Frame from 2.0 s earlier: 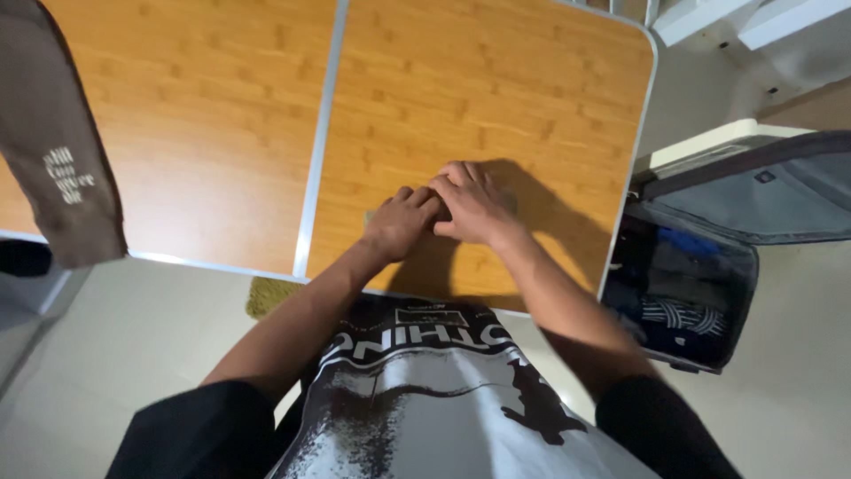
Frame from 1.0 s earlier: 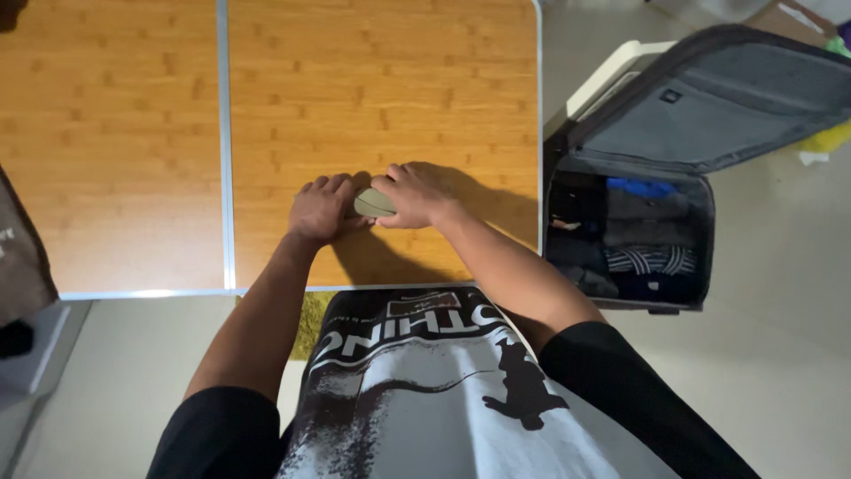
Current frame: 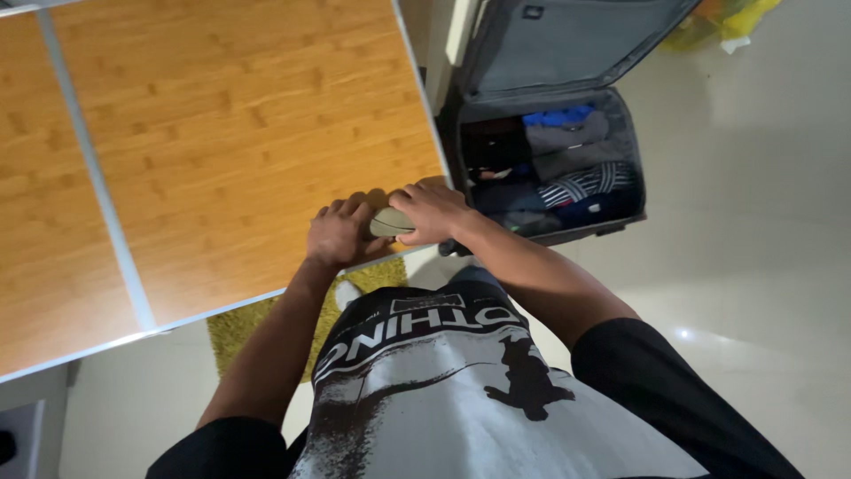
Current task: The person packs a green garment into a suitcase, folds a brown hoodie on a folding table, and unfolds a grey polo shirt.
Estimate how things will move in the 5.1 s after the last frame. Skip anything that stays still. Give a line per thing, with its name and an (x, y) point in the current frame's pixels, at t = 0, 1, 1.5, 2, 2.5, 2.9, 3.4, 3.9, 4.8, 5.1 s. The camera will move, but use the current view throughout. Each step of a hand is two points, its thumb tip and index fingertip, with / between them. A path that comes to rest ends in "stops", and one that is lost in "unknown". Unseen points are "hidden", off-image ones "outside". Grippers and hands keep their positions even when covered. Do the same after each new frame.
rolled olive green garment: (388, 222) (512, 186) (495, 197) (492, 197) (496, 191) (474, 205) (474, 205) hidden hidden hidden
left hand: (387, 240)/(370, 208) (508, 202)/(500, 174) (486, 209)/(479, 191) (467, 206)/(468, 193) (472, 198)/(469, 190) (491, 212)/(482, 196) (376, 296)/(348, 276) (176, 342)/(146, 334) (20, 306)/outside outside
right hand: (402, 239)/(396, 203) (523, 199)/(519, 173) (504, 204)/(502, 180) (531, 200)/(517, 186) (530, 199)/(520, 178) (505, 206)/(503, 194) (366, 291)/(366, 284) (185, 326)/(174, 304) (42, 294)/(33, 273) (48, 277)/(53, 257)

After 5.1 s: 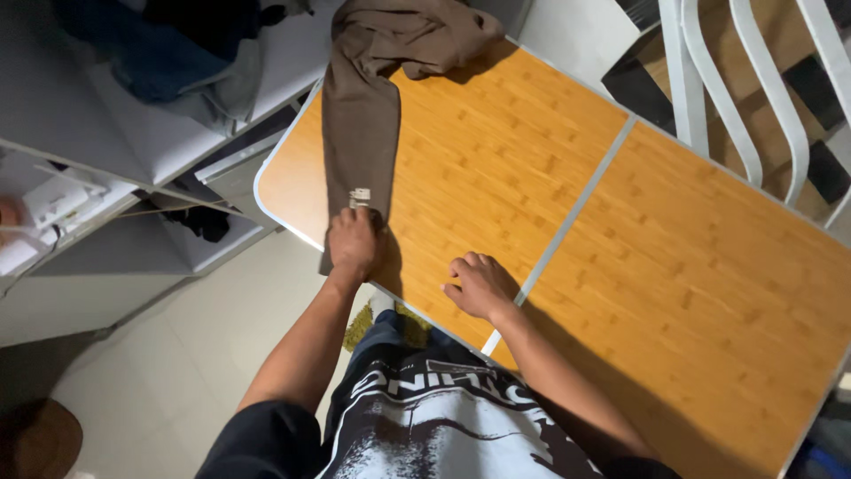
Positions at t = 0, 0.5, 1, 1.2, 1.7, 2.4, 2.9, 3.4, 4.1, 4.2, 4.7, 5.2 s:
brown hoodie: (386, 67) (372, 75) (340, 61) (273, 52) (326, 83) (346, 97) (345, 106) (399, 138) (463, 215) (489, 236) (555, 304) (530, 294)
left hand: (382, 232)/(360, 214) (431, 297)/(442, 266) (382, 218)/(389, 230) (338, 154)/(368, 170) (376, 138)/(375, 150) (391, 238)/(385, 231) (374, 204)/(361, 200) (362, 196)/(353, 194) (436, 267)/(436, 228) (451, 287)/(453, 259) (487, 396)/(498, 388) (423, 280)/(435, 255)
right hand: (447, 288)/(457, 275) (427, 230)/(444, 212) (401, 215)/(404, 217) (387, 191)/(387, 193) (429, 243)/(431, 255) (411, 208)/(422, 205) (455, 215)/(463, 214) (557, 265)/(561, 270) (607, 327)/(610, 328) (624, 352)/(625, 354) (621, 301)/(637, 295) (644, 288)/(652, 282)

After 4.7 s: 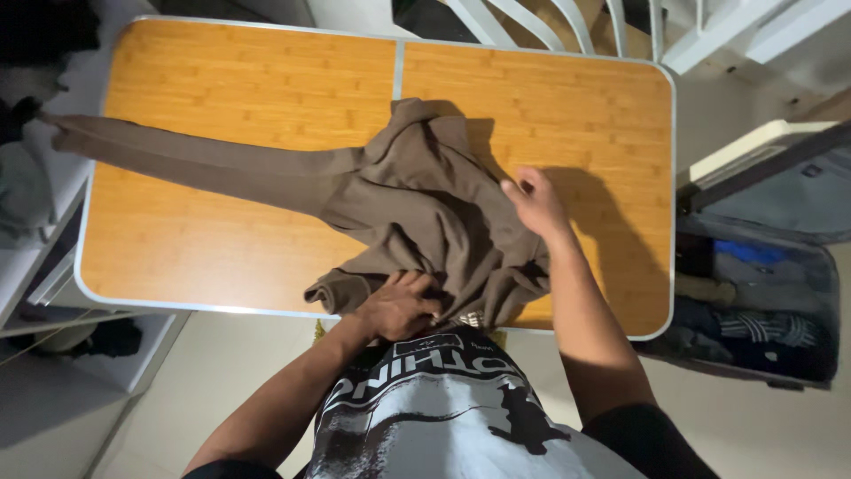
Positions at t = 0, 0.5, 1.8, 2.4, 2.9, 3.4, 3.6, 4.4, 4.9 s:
brown hoodie: (425, 213) (414, 220) (385, 198) (399, 184) (422, 216) (416, 190) (421, 195) (430, 205) (425, 178)
left hand: (429, 324)/(437, 313) (329, 260)/(328, 233) (327, 266)/(326, 240) (350, 203)/(334, 150) (327, 182)/(301, 159) (363, 179)/(348, 151) (385, 209)/(366, 166) (351, 171)/(335, 154) (372, 165)/(349, 120)
right hand: (506, 183)/(519, 170) (521, 161)/(529, 153) (530, 150)/(537, 154) (506, 156)/(525, 122) (528, 171)/(555, 148) (482, 179)/(497, 144) (473, 207)/(491, 162) (493, 154)/(501, 143) (470, 150)/(500, 99)

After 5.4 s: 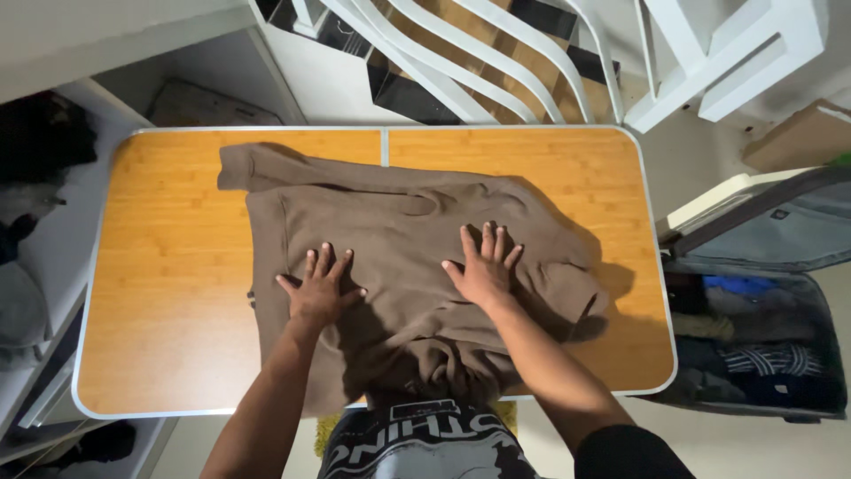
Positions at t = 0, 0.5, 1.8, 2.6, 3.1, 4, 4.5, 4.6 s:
brown hoodie: (406, 266) (403, 280) (409, 275) (408, 257) (397, 288) (411, 277) (457, 259) (458, 261)
left hand: (364, 296)/(348, 252) (399, 358)/(359, 302) (400, 372)/(386, 323) (375, 360)/(369, 351) (423, 391)/(408, 362) (534, 383)/(515, 330) (553, 375)/(529, 338) (557, 373)/(525, 347)
right hand: (446, 266)/(467, 229) (435, 325)/(456, 281) (456, 399)/(454, 380) (490, 359)/(501, 339) (557, 300)/(576, 293) (648, 268)/(664, 249) (689, 257)/(694, 236) (669, 278)/(667, 254)

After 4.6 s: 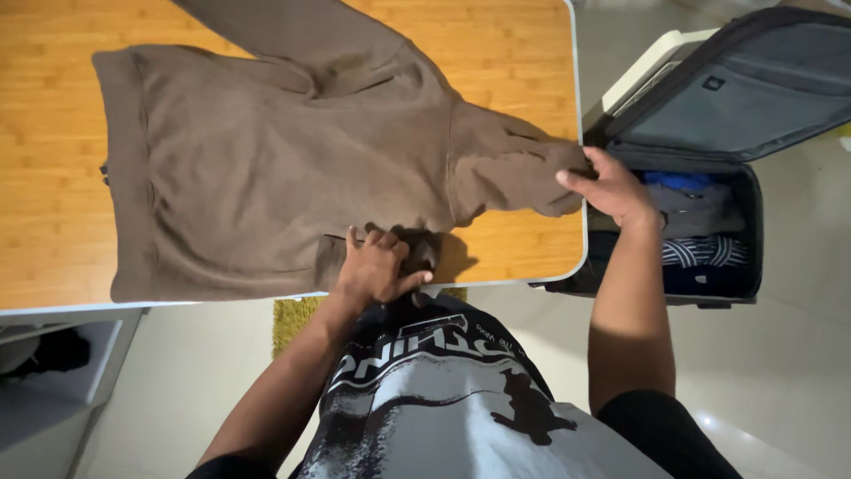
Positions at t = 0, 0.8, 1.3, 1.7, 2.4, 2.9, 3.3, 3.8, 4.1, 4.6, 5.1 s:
brown hoodie: (319, 162) (305, 175) (306, 177) (289, 180) (286, 175) (304, 166) (301, 157) (298, 164) (298, 155) (282, 168) (270, 177)
left hand: (426, 281)/(403, 257) (488, 159)/(480, 143) (459, 155)/(446, 149) (351, 162)/(352, 163) (420, 211)/(399, 166) (393, 241)/(374, 230) (408, 291)/(398, 272) (410, 315)/(397, 308) (373, 288)/(357, 254) (362, 342)/(358, 323) (227, 294)/(224, 279)
right hand: (558, 178)/(565, 153) (537, 191)/(549, 151) (561, 119)/(567, 104) (482, 175)/(481, 154) (526, 119)/(521, 90) (476, 169)/(477, 168) (424, 288)/(427, 272) (404, 278)/(417, 280) (383, 285)/(384, 264) (377, 330)/(381, 315) (386, 282)/(389, 265)

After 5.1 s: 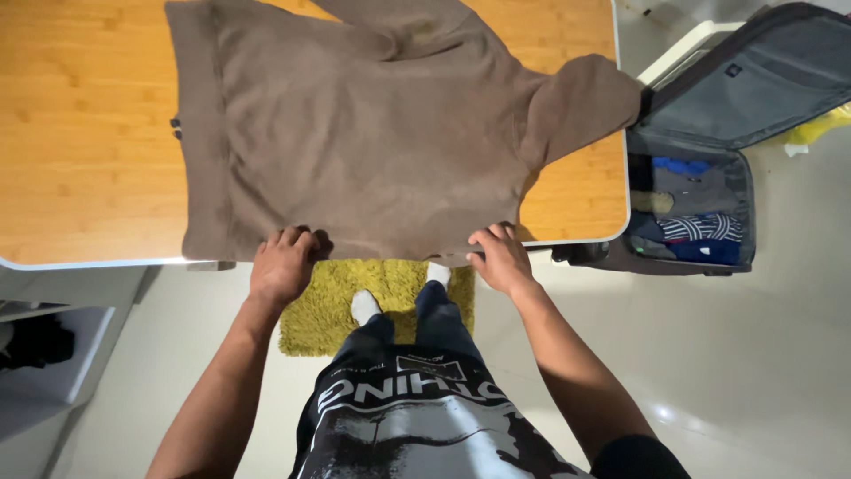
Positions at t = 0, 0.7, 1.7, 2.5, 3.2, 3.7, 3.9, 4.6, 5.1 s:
brown hoodie: (372, 146) (396, 128) (396, 143) (385, 140) (391, 121) (397, 131) (396, 129) stops
left hand: (316, 259)/(313, 244) (353, 205)/(328, 146) (385, 150)/(361, 93) (334, 101)/(305, 61) (361, 165)/(348, 118) (379, 160)/(348, 99) (397, 152)/(382, 76) (383, 174)/(381, 99) (380, 162)/(376, 88)
right hand: (470, 258)/(473, 242) (466, 187)/(483, 148) (451, 154)/(467, 122) (464, 107)/(484, 75) (437, 158)/(456, 122) (439, 154)/(462, 127) (413, 143)/(436, 106) (408, 154)/(434, 115) (404, 161)/(430, 119)

